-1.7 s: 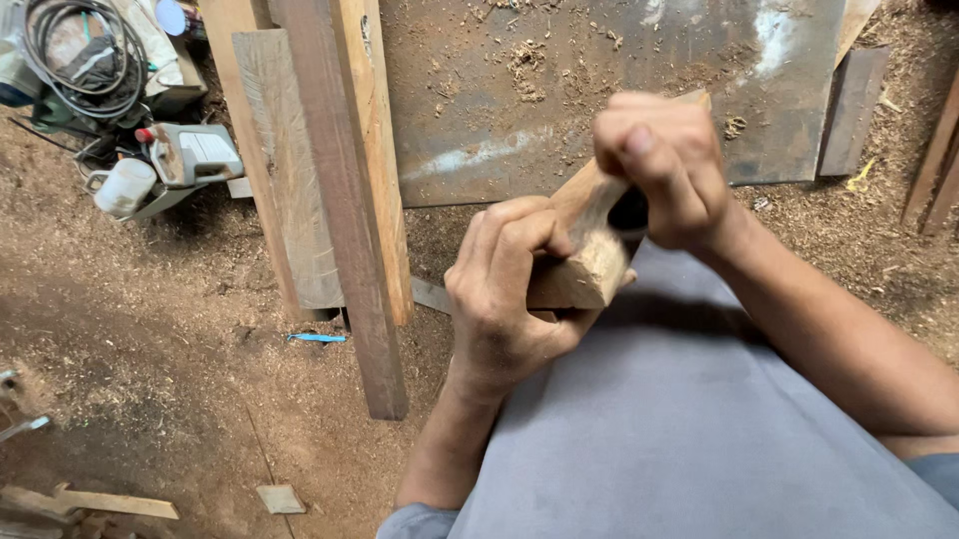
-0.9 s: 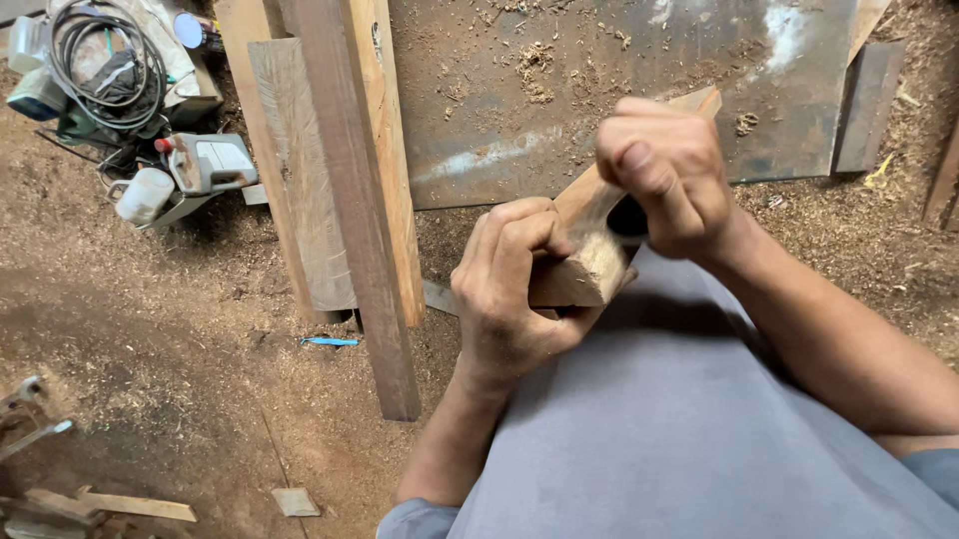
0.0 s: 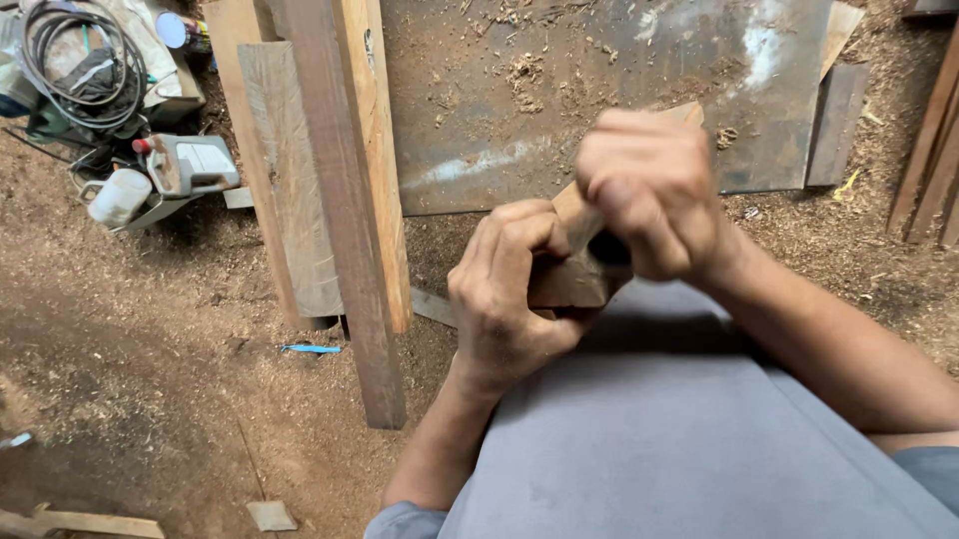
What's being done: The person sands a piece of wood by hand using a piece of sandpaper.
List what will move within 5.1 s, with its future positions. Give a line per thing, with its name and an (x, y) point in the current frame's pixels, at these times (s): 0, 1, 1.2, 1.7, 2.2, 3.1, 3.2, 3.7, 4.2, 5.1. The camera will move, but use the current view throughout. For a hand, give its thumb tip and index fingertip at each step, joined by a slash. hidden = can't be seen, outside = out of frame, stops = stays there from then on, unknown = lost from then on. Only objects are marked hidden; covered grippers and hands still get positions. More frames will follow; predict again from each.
wooden board: (578, 228) (571, 229) (575, 217) (587, 209) (587, 210) (572, 218) (565, 260) (584, 215) (598, 196) (642, 148)
curled piece of sandpaper: (608, 249) (601, 257) (605, 235) (616, 194) (611, 194) (605, 236) (607, 272) (591, 193) (616, 169) (578, 220)
left hand: (598, 264)/(557, 237) (606, 254)/(556, 226) (610, 264)/(548, 236) (617, 261)/(545, 233) (618, 263)/(549, 232) (606, 260)/(546, 230) (591, 258)/(546, 228) (603, 275)/(575, 237) (608, 287)/(577, 264) (604, 273)/(541, 242)
right hand: (614, 186)/(630, 200) (612, 192)/(627, 204) (606, 166)/(625, 189) (614, 117)/(624, 160) (600, 118)/(630, 158) (601, 151)/(612, 192) (614, 203)/(621, 234) (593, 137)/(588, 159) (617, 92)/(603, 138) (546, 157)/(535, 196)

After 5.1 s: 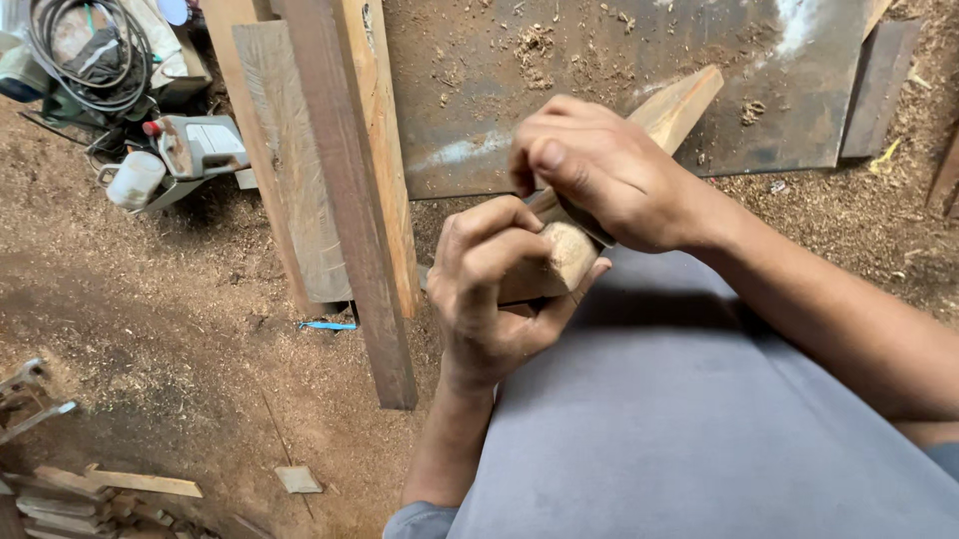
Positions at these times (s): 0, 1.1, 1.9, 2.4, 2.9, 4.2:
wooden board: (647, 135) (566, 214) (570, 196) (571, 196) (564, 198) (579, 192)
curled piece of sandpaper: (577, 214) (607, 242) (598, 195) (598, 180) (594, 222) (611, 198)
left hand: (606, 267)/(537, 240) (591, 268)/(525, 229) (606, 266)/(527, 225) (613, 270)/(515, 236) (556, 231)/(537, 216) (557, 234)/(545, 217)
right hand: (540, 151)/(533, 186) (606, 184)/(547, 186) (620, 182)/(585, 165) (614, 176)/(544, 150) (645, 236)/(555, 168) (617, 198)/(545, 153)

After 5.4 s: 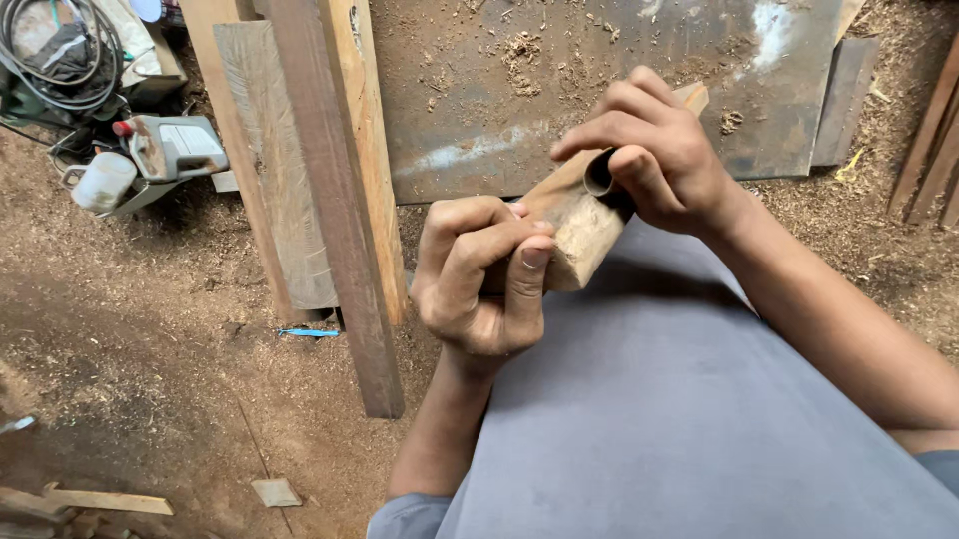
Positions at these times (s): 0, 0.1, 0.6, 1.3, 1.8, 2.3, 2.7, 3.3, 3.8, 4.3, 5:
wooden board: (581, 198) (570, 202) (569, 196) (584, 183) (580, 188) (568, 200) (582, 191) (602, 173) (602, 179) (608, 176) (586, 184)
curled piece of sandpaper: (604, 175) (596, 197) (594, 208) (614, 189) (603, 192) (589, 196) (579, 175) (612, 169) (614, 197) (618, 194) (603, 201)
left hand: (545, 230)/(532, 223) (552, 232)/(538, 220) (551, 228)/(532, 223) (544, 224)/(528, 214) (540, 228)/(524, 218) (535, 223)/(519, 214) (516, 223)/(503, 213) (515, 232)/(508, 217) (534, 257)/(525, 240) (551, 246)/(538, 231) (581, 251)/(531, 215)
right hand: (607, 161)/(553, 140) (613, 189)/(556, 166) (629, 211)/(554, 170) (612, 189)/(577, 147) (590, 186)/(580, 160) (632, 197)/(564, 173) (603, 159)/(557, 157) (612, 140)/(570, 137) (619, 176)/(605, 177) (622, 175)/(595, 156) (595, 175)/(596, 168)

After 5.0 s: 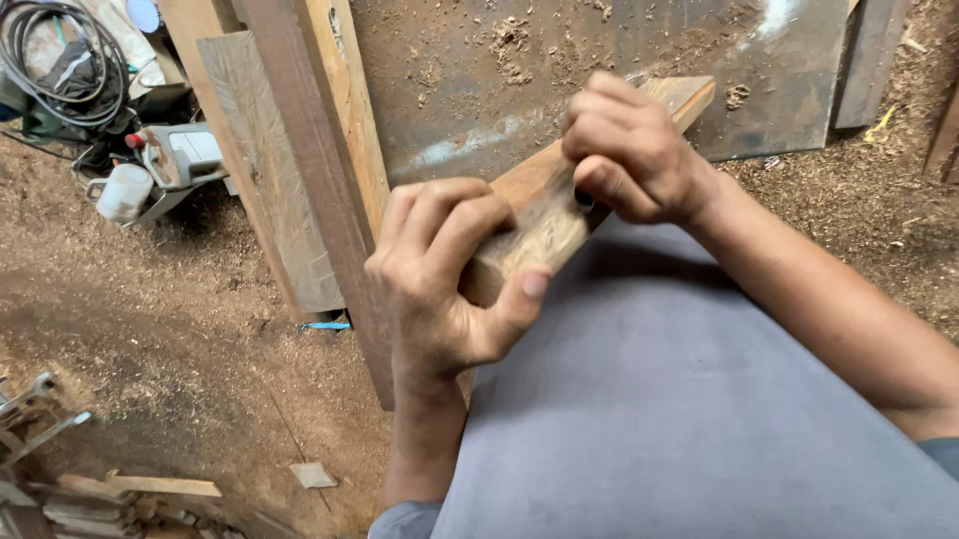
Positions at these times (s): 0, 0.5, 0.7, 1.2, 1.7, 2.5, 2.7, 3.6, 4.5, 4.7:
wooden board: (557, 187) (542, 175) (547, 180) (549, 179) (540, 177) (551, 180) (555, 187) (537, 187) (567, 176) (562, 174)
curled piece of sandpaper: (586, 196) (571, 223) (576, 209) (581, 198) (568, 221) (583, 179) (584, 187) (572, 215) (589, 175) (580, 204)
left hand: (553, 261)/(505, 221) (535, 246)/(503, 216) (533, 247)/(504, 218) (534, 252)/(503, 224) (526, 252)/(494, 225) (517, 244)/(490, 219) (521, 238)/(493, 213) (539, 257)/(507, 229) (524, 259)/(500, 230) (531, 263)/(505, 233)
right hand: (572, 171)/(580, 160) (567, 230)/(571, 192) (565, 192)/(580, 174) (562, 183)/(580, 164) (557, 205)/(573, 187) (598, 171)/(537, 156) (595, 169)/(528, 144) (564, 173)/(568, 171) (581, 123)/(589, 139) (590, 143)/(591, 158)

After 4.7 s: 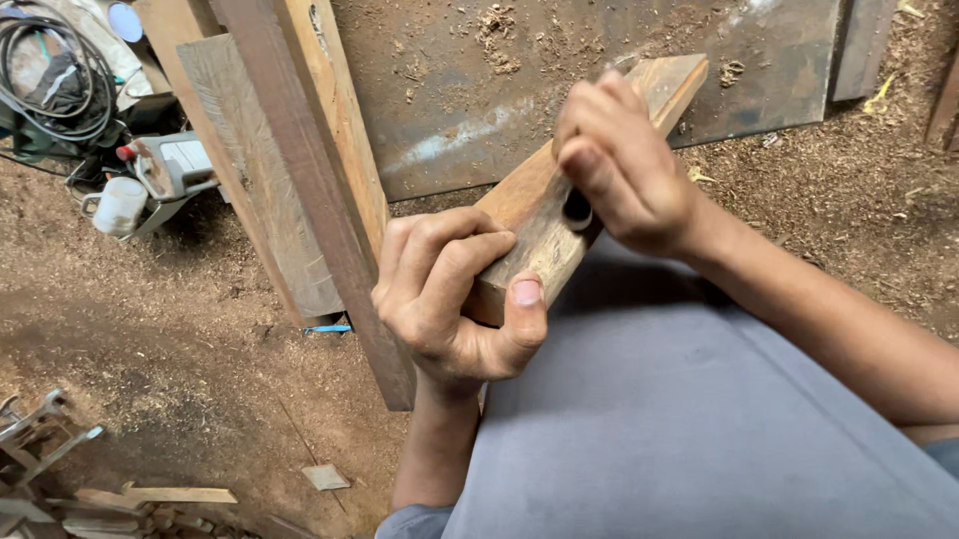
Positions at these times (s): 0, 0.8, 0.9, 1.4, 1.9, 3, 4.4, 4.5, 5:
wooden board: (557, 183) (561, 174) (566, 174) (576, 192) (580, 194) (579, 166) (568, 178) stops
curled piece of sandpaper: (578, 208) (582, 177) (596, 170) (601, 161) (613, 181) (597, 182) (596, 198) (594, 215) (617, 162)
left hand: (530, 272)/(503, 242) (511, 264)/(490, 236) (520, 267)/(493, 241) (512, 277)/(488, 248) (533, 290)/(507, 252) (536, 268)/(503, 235) (517, 273)/(492, 243) (514, 272)/(489, 237) (508, 271)/(488, 242)
right hand: (585, 148)/(587, 162) (589, 136)/(597, 147) (599, 124)/(602, 135) (597, 107)/(614, 130) (620, 148)/(622, 154) (595, 140)/(611, 145) (600, 138)/(613, 163) (593, 159)/(609, 182) (615, 92)/(622, 130)

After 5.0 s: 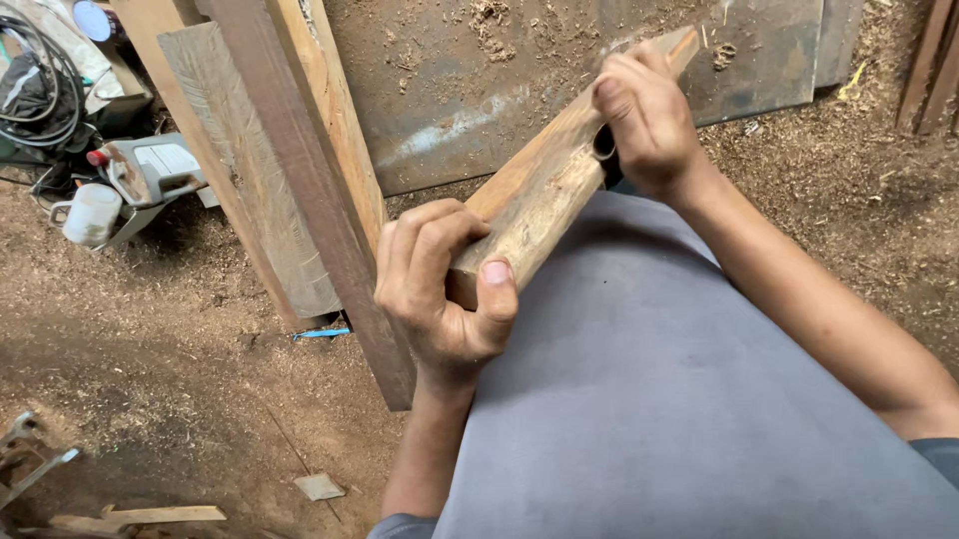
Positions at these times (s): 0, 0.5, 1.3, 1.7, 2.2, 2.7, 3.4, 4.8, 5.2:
wooden board: (562, 162) (554, 167) (534, 174) (540, 166) (531, 204) (559, 179) (563, 170) (518, 209) (526, 193)
curled piece of sandpaper: (605, 144) (579, 149) (566, 179) (569, 188) (558, 198) (583, 144) (574, 146) (556, 218) (566, 197)
left hand: (501, 257)/(478, 229) (512, 262)/(485, 232) (510, 261)/(482, 228) (519, 263)/(489, 232) (532, 268)/(497, 230) (529, 265)/(499, 234) (524, 265)/(495, 232) (521, 240)/(495, 220) (530, 239)/(500, 217)
right hand: (600, 71)/(608, 112) (564, 80)/(574, 114) (553, 121)/(573, 145) (555, 132)/(578, 153) (558, 170)/(517, 184) (587, 90)/(522, 125) (576, 95)/(515, 125) (591, 188)/(503, 184) (602, 170)/(510, 164)

